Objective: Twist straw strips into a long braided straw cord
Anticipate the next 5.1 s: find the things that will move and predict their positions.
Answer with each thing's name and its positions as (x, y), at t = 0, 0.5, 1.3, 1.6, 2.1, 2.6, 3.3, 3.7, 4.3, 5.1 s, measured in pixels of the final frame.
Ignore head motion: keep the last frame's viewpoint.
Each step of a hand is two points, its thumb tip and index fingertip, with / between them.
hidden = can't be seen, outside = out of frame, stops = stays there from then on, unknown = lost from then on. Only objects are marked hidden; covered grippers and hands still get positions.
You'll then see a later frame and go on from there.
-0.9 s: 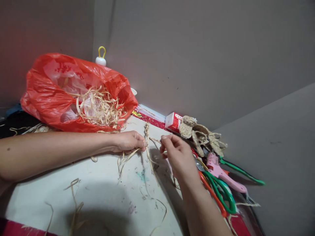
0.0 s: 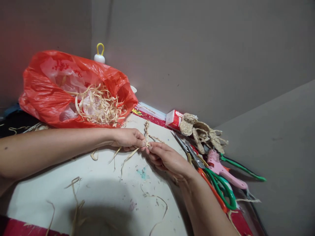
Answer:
left hand: (149, 148)/(144, 152) (141, 147)/(140, 152) (142, 152)/(143, 155) (141, 151)/(143, 154) (144, 148)/(142, 151) (138, 143)/(133, 146) (142, 145)/(140, 152) (145, 148)/(141, 153) (144, 149)/(141, 152) (149, 148)/(143, 149)
right hand: (147, 149)/(149, 154) (144, 146)/(152, 154) (142, 144)/(153, 155) (143, 141)/(152, 154) (144, 142)/(153, 152) (141, 148)/(144, 154) (142, 149)/(144, 155) (141, 150)/(145, 157) (147, 149)/(149, 158) (139, 159)/(137, 161)

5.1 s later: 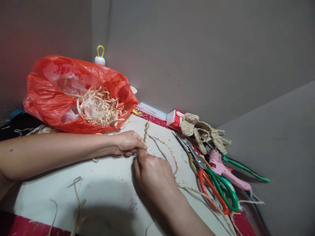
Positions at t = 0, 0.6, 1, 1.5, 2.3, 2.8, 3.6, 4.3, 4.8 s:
braided straw cord: (146, 136) (147, 136) (147, 138) (148, 134) stops
left hand: (149, 149)/(143, 150) (151, 152)/(144, 149) (151, 154)/(144, 150) (149, 150)/(144, 149) (142, 131)/(137, 134) (129, 100)/(126, 103) (115, 96)/(116, 99) (107, 98)/(114, 102) (103, 95)/(104, 96)
right hand: (139, 160)/(138, 162) (143, 168)/(143, 178) (153, 144)/(155, 150) (144, 143)/(146, 155) (150, 148)/(159, 154) (150, 148)/(158, 154) (149, 149)/(157, 155) stops

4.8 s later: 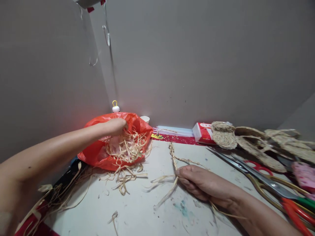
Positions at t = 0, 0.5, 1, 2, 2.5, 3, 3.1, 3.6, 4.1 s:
long straw strip: outside outside outside outside outside outside outside (163, 227) (171, 218)
thin straw strip: (128, 134) (132, 118) (116, 136) (114, 111) hidden hidden hidden hidden hidden
left hand: (124, 133)/(125, 134) (122, 117)/(125, 117) (114, 134)/(116, 135) (119, 97)/(122, 101) (131, 123)/(135, 122) unknown

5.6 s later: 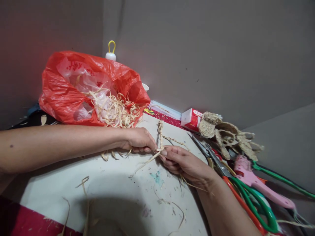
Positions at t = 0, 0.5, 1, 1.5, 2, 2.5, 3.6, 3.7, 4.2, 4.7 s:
left hand: (158, 151)/(156, 152) (158, 150)/(154, 151) (153, 146)/(151, 149) (149, 154)/(152, 152) (151, 140)/(153, 142) (154, 149)/(153, 158) (155, 152)/(152, 155) (154, 152)/(152, 155) (164, 150)/(150, 150) (170, 151)/(155, 152)
right hand: (161, 151)/(165, 161) (160, 151)/(162, 161) (154, 148)/(157, 160) (151, 148)/(163, 157) (154, 146)/(159, 154) (155, 152)/(156, 160) (160, 155)/(165, 167) (162, 155)/(167, 167) (153, 159)/(151, 167) (137, 213)/(144, 222)

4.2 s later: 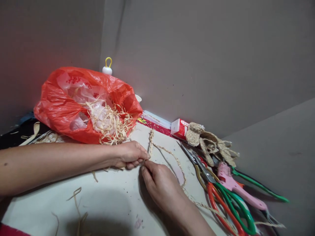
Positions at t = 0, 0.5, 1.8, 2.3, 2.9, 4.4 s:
left hand: (156, 159)/(143, 158) (160, 159)/(147, 161) (146, 160)/(145, 168) (145, 163)/(147, 166) (145, 153)/(146, 144) (151, 162)/(148, 163)
right hand: (146, 167)/(143, 175) (130, 222)/(136, 231) (147, 158)/(148, 168) (149, 158)/(158, 170) (148, 157)/(156, 166) (151, 165)/(159, 174)

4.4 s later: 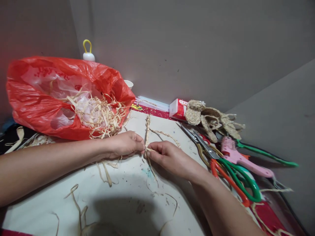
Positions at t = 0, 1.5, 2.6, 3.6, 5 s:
braided straw cord: (147, 132) (144, 131) (145, 131) (145, 131) (137, 136)
left hand: (146, 149)/(143, 152) (152, 146)/(143, 151) (144, 157)/(146, 163) (142, 148)/(140, 157) (140, 156)/(140, 158)
right hand: (146, 153)/(155, 161) (158, 129)/(157, 140) (138, 147)/(144, 164) (139, 150)/(144, 156) (116, 109)/(120, 114)

